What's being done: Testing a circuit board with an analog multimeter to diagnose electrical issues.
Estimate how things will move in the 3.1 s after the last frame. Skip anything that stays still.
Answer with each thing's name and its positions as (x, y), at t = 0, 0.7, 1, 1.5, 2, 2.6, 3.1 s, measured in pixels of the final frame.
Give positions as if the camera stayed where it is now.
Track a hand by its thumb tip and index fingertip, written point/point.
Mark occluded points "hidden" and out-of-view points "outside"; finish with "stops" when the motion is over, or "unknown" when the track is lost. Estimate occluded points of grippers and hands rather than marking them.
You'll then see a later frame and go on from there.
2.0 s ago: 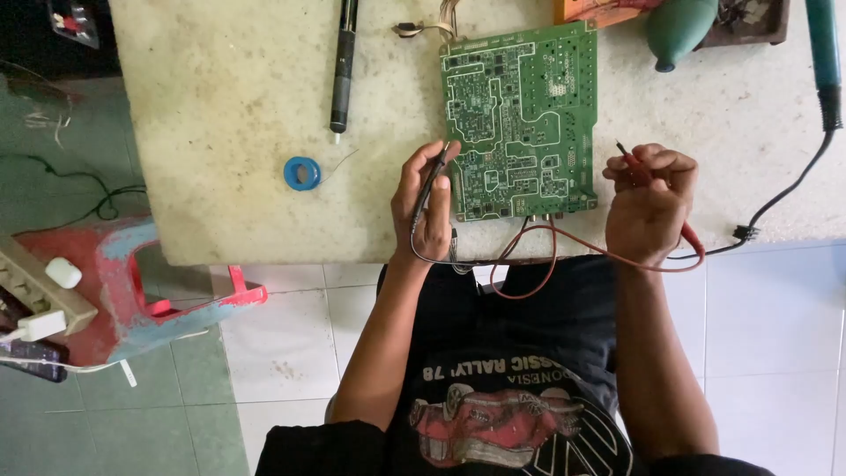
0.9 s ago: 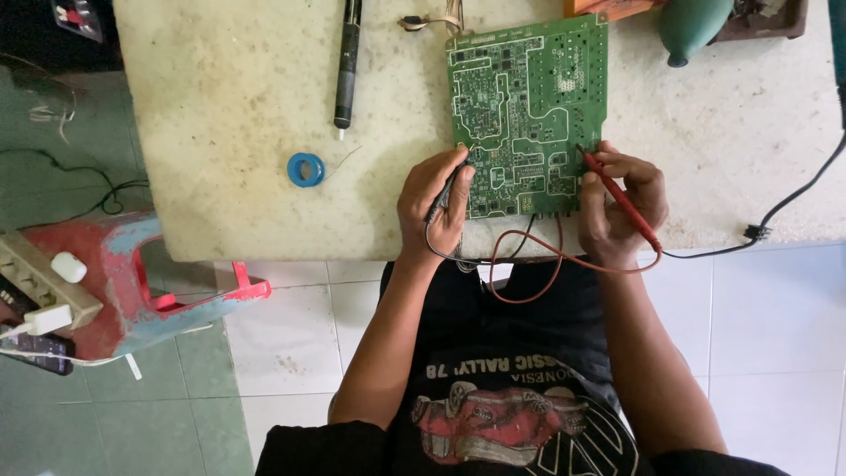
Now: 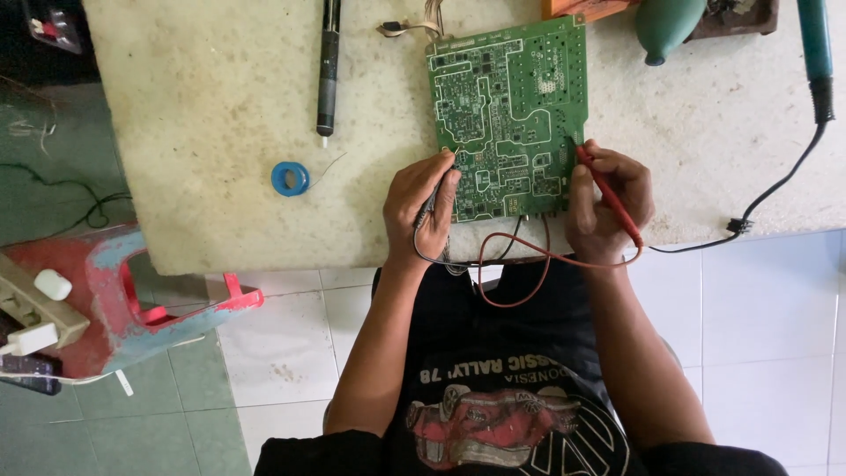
red test probe: (608, 193) (612, 188) (612, 188) (617, 184) (617, 181) (619, 171) (615, 172)
right hand: (581, 162)/(594, 169) (582, 160)/(596, 165) (580, 159)/(597, 163) (584, 158)/(599, 161) (583, 156)/(600, 157) (590, 150)/(606, 151) (582, 148)/(598, 149)

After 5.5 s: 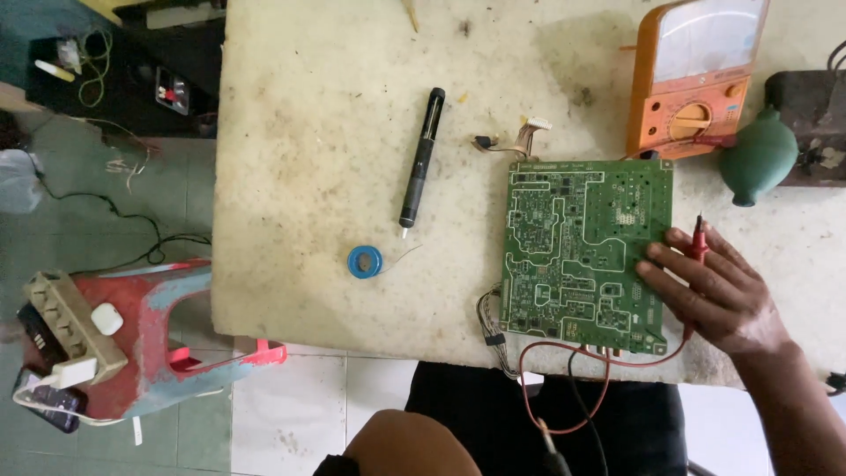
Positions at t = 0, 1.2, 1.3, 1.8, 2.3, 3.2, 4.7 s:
green circuit board: (586, 254) (525, 291) (513, 290) (511, 282) (502, 285) (512, 290) (481, 265)
red test probe: (695, 264) (773, 321) (791, 297) (771, 324) stops
orange analog multimeter: (693, 79) (693, 79) (693, 79) (693, 79) (757, 107) outside (657, 96)
left hand: outside (459, 335)/(463, 331) (448, 333)/(453, 331) (430, 330)/(453, 323) (421, 353)/(441, 322) (487, 291)/(526, 230) (566, 200)/(526, 181)
right hand: (654, 290)/(642, 272) (659, 316)/(673, 294) (715, 278)/(696, 262) (635, 221)/(705, 121) (714, 144)/(781, 107) outside (689, 123)/(683, 81)

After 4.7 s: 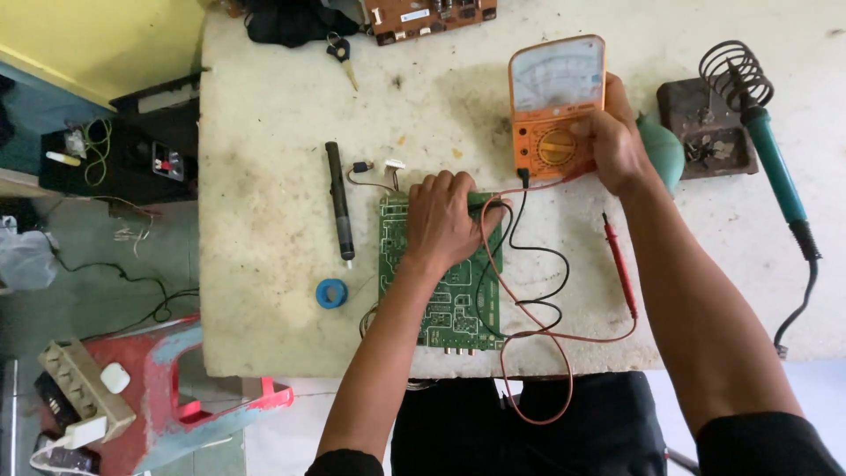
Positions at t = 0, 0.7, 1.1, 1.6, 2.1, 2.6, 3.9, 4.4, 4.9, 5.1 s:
green circuit board: (442, 275) (442, 271) (442, 271) (442, 271) (444, 272) (465, 269) (479, 257) stops
red test probe: (620, 267) (620, 267) (620, 267) (646, 288) (660, 258) (687, 260) stops
black test probe: hidden (473, 239) (474, 317) (595, 288) (596, 315) (598, 343) stops
wire harness with black connector: (368, 324) (368, 324) (368, 324) (368, 324) (368, 324) (368, 324) (368, 324) (368, 324) (413, 314) (420, 316)
left hand: (502, 206)/(468, 194) (482, 246)/(486, 238) (497, 306)/(477, 299) (615, 316)/(616, 225) (413, 269)/(377, 243) (422, 275)/(415, 261) (414, 269)/(417, 252) (406, 260)/(384, 233) (469, 381)/(449, 369) (490, 390)/(502, 387)
right hand: (585, 127)/(578, 92) (530, 249)/(509, 224) (624, 289)/(643, 291) (630, 281)/(628, 259) (596, 273)/(605, 249) (505, 287)/(517, 253) (534, 230)/(521, 224) (545, 240)/(522, 229) stops

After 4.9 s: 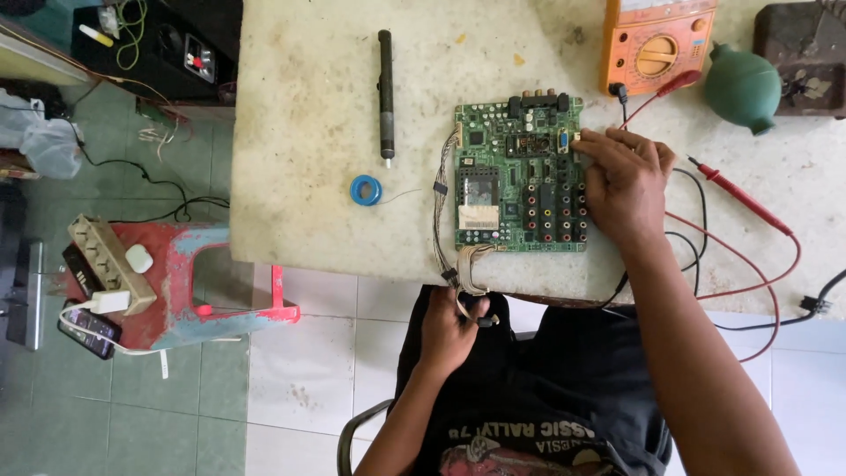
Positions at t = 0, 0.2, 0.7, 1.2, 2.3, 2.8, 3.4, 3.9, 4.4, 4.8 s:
red test probe: (743, 198) (743, 198) (743, 198) (743, 198) (720, 199) (658, 220) (561, 253) (612, 262) (652, 212) (533, 151)
black test probe: (621, 283) (621, 283) (621, 283) (621, 283) (652, 272) (634, 291) (549, 297) (418, 258) (445, 167) (456, 175)
wire harness with black connector: (439, 231) (447, 233) (436, 200) (355, 144) (340, 194) stops
left hand: (484, 303)/(464, 292) (504, 314)/(516, 314) (404, 294)/(412, 285) (294, 198)/(280, 179) (657, 338)/(662, 309) (625, 311)/(631, 286) (540, 299)/(565, 274) (433, 243)/(434, 210) (453, 152)/(457, 131) (475, 148)/(472, 130)
right hand: (593, 165)/(575, 145) (596, 165)/(576, 145) (594, 164)/(576, 146) (663, 167)/(663, 151) (730, 224)/(732, 178) outside (549, 263)/(531, 237) (590, 270)/(589, 261) (640, 208)/(628, 177) (519, 150)/(520, 135)

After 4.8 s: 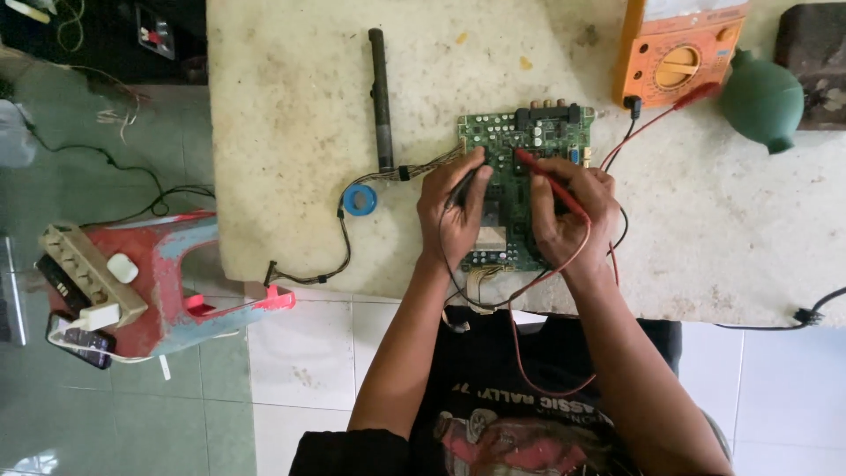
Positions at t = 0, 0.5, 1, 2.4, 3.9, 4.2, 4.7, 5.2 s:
black test probe: (461, 186) (470, 186) (477, 185) (478, 190) stops

